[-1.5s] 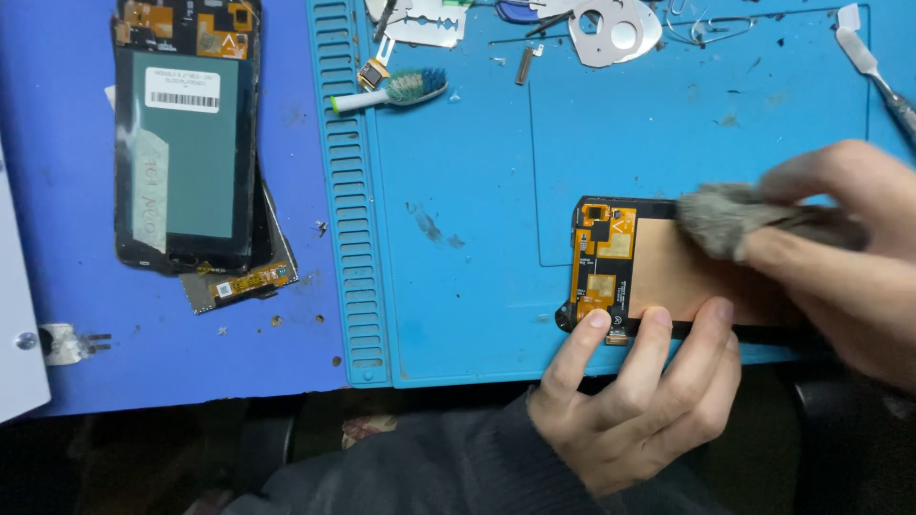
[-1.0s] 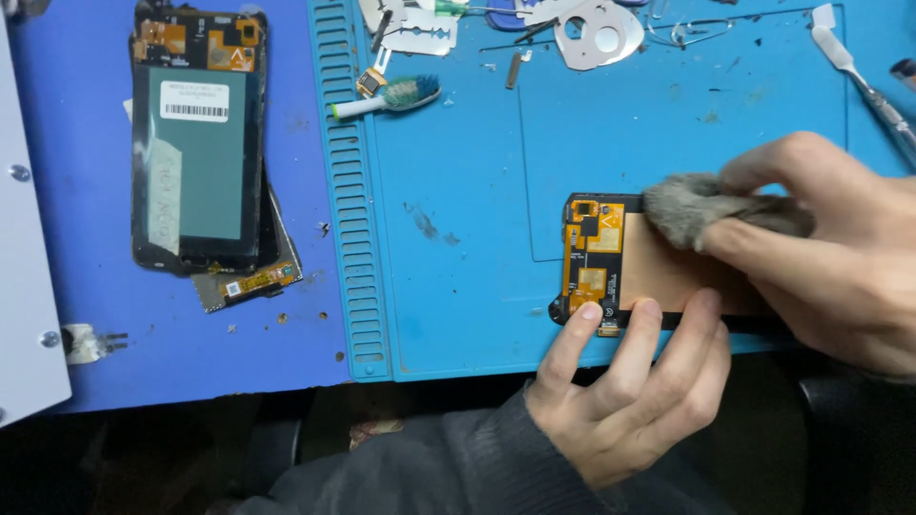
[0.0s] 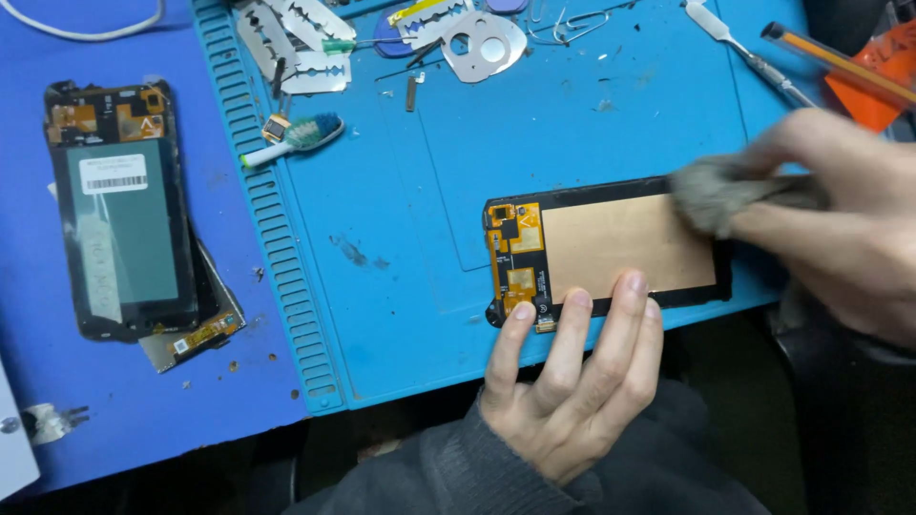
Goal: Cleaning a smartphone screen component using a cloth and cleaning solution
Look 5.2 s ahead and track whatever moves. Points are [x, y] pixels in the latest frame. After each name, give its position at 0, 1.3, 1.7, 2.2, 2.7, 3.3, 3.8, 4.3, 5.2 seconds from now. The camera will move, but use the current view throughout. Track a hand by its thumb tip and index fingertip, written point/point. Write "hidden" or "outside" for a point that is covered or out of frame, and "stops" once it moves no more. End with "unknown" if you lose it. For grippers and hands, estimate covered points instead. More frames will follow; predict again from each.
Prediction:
gray cleaning cloth: [719, 195] [786, 245] [764, 218] [727, 257] [657, 281] [820, 252] [734, 258] [631, 285] [638, 295]
copper-backed phone screen: [610, 250] [627, 253] [633, 254] [613, 246] [611, 249] [606, 245] [601, 251] [600, 247] [565, 274]
left hand: [651, 332]/[653, 314] [659, 330]/[675, 313] [706, 389]/[666, 307] [682, 372]/[646, 299] [638, 341]/[646, 317] [615, 365]/[640, 312] [618, 371]/[637, 321] [620, 371]/[632, 332] [538, 397]/[528, 350]
right hand: [746, 225]/[740, 194] [791, 276]/[803, 223] [780, 246]/[795, 203] [741, 299]/[758, 283] [701, 307]/[707, 286] [793, 293]/[793, 232] [755, 283]/[766, 243] [702, 331]/[678, 264] [685, 333]/[670, 270]

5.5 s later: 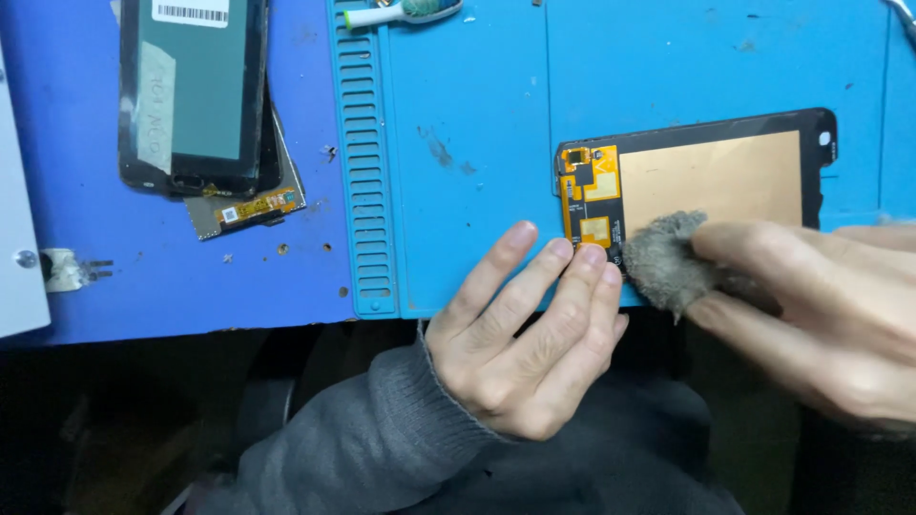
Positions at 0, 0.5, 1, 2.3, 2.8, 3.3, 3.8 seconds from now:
gray cleaning cloth: [668, 260] [654, 242] [654, 219] [689, 418] [468, 390] [383, 367] [265, 426]
copper-backed phone screen: [694, 195] [685, 191] [694, 180] [753, 123] stops
left hand: [628, 316]/[622, 280] [617, 285]/[613, 284] [620, 286]/[619, 281] outside/[687, 420] [480, 396]/[443, 400] [376, 361]/[367, 356] [226, 463]/[266, 468]
right hand: [731, 317]/[710, 252] [718, 310]/[694, 289] [716, 269]/[684, 268] [678, 432]/[666, 409] unknown

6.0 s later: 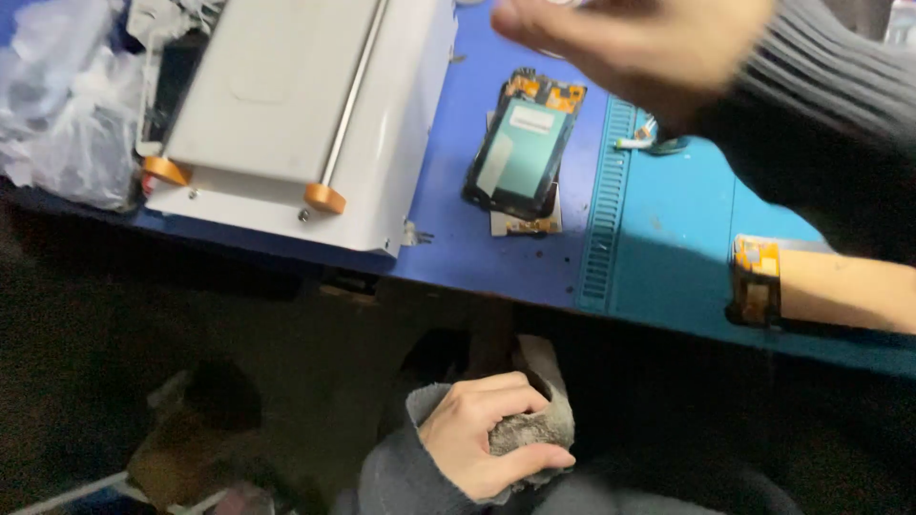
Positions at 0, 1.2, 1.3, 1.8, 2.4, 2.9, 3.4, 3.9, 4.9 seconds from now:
gray cleaning cloth: [534, 426] outside outside outside [849, 371] [774, 310] [790, 334] [789, 335] [803, 351]
copper-backed phone screen: [837, 290] [837, 290] [837, 290] [837, 290] [799, 298] [800, 310] stops
left hand: [573, 452]/[543, 430] [898, 425]/[905, 407] [896, 431]/[906, 415] [875, 446]/[900, 462] [796, 338]/[764, 309] [760, 324]/[765, 319] [756, 317]/[761, 323] [761, 319]/[765, 322] [764, 328]/[769, 325]
right hand: [537, 96]/[511, 49] outside outside outside/[886, 500] [866, 390]/[837, 368] [807, 340]/[778, 324] [844, 368]/[780, 334] [840, 353]/[787, 332] [867, 376]/[792, 341]

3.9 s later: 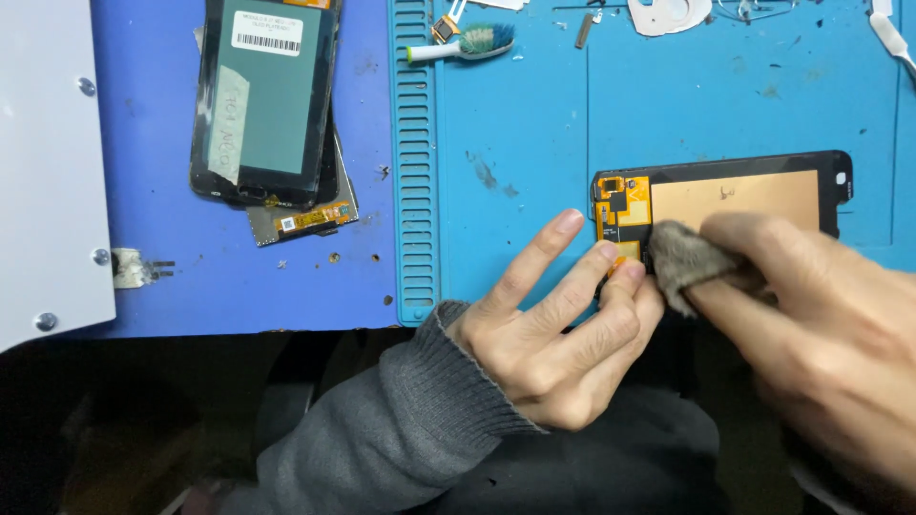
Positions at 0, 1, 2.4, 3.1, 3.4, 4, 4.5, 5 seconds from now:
gray cleaning cloth: [690, 260] [705, 279] [690, 244] [730, 289] [706, 243] [700, 210] [694, 210] [684, 219]
right hand: [750, 284]/[687, 257] [777, 308]/[693, 268] [749, 298]/[684, 254] [772, 328]/[711, 272] [793, 298]/[709, 259] [786, 269]/[713, 241] [786, 271]/[713, 251] [787, 279]/[693, 238]

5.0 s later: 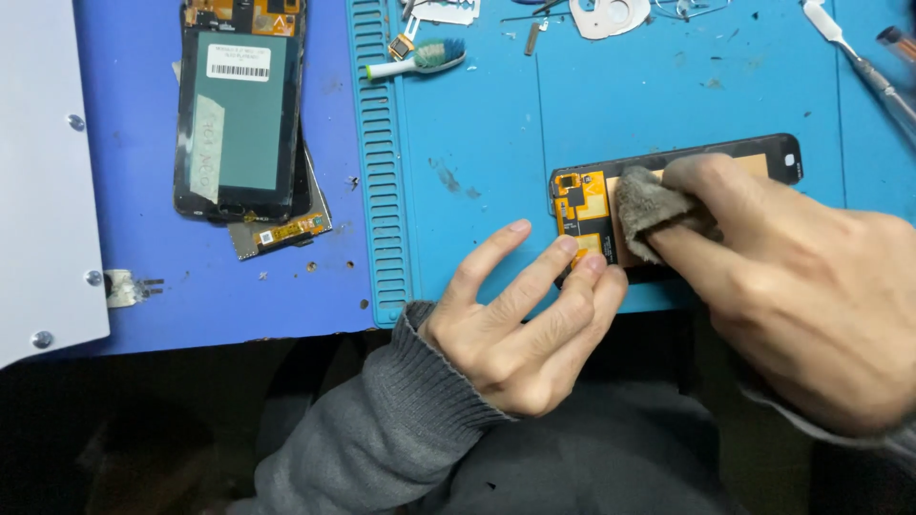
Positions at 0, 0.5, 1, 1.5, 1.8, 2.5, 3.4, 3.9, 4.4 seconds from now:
gray cleaning cloth: [650, 209] [662, 182] [661, 196] [646, 195] [669, 219] [649, 208] [630, 201] [641, 210] [666, 220]
copper-backed phone screen: [676, 212] [680, 213] [670, 214] [672, 212] [669, 216] [663, 219] [651, 216] [660, 214] [664, 212]
left hand: [610, 286]/[620, 275] [617, 290]/[622, 275] [612, 291]/[616, 278] [611, 289]/[617, 278] [606, 290]/[613, 281] [602, 285]/[608, 279] [591, 283]/[603, 279] [588, 283]/[603, 278] [596, 284]/[609, 278]
right hand: [751, 259]/[659, 227] [753, 252]/[683, 233] [750, 256]/[680, 234] [773, 245]/[682, 237] [757, 219]/[674, 227] [729, 203]/[674, 217] [721, 213]/[669, 227] [701, 208]/[656, 220] [739, 212]/[676, 239]

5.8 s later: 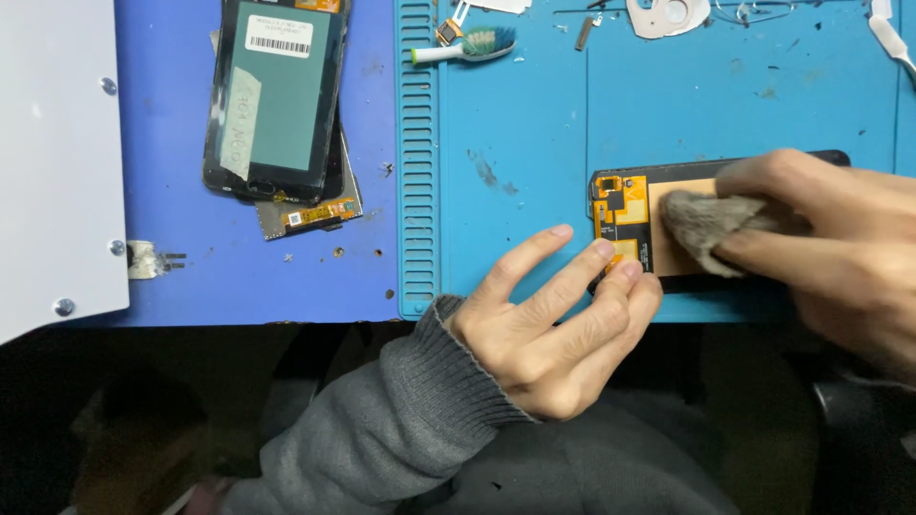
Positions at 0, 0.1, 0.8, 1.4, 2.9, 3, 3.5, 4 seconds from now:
gray cleaning cloth: [708, 226] [701, 257] [705, 242] [712, 276] [690, 242] [712, 281] [722, 273] [723, 271]
left hand: [642, 282]/[650, 284] [637, 285]/[650, 282] [640, 279]/[649, 281] [643, 284]/[654, 279] [640, 295]/[636, 303] [638, 294]/[637, 303] [636, 291]/[632, 301] [636, 292]/[629, 307]
right hand: [786, 226]/[727, 249] [774, 261]/[718, 275] [760, 260]/[705, 269] [748, 280]/[732, 289] [750, 264]/[722, 267] [741, 294]/[726, 279] [735, 278]/[717, 251] [769, 291]/[729, 291]

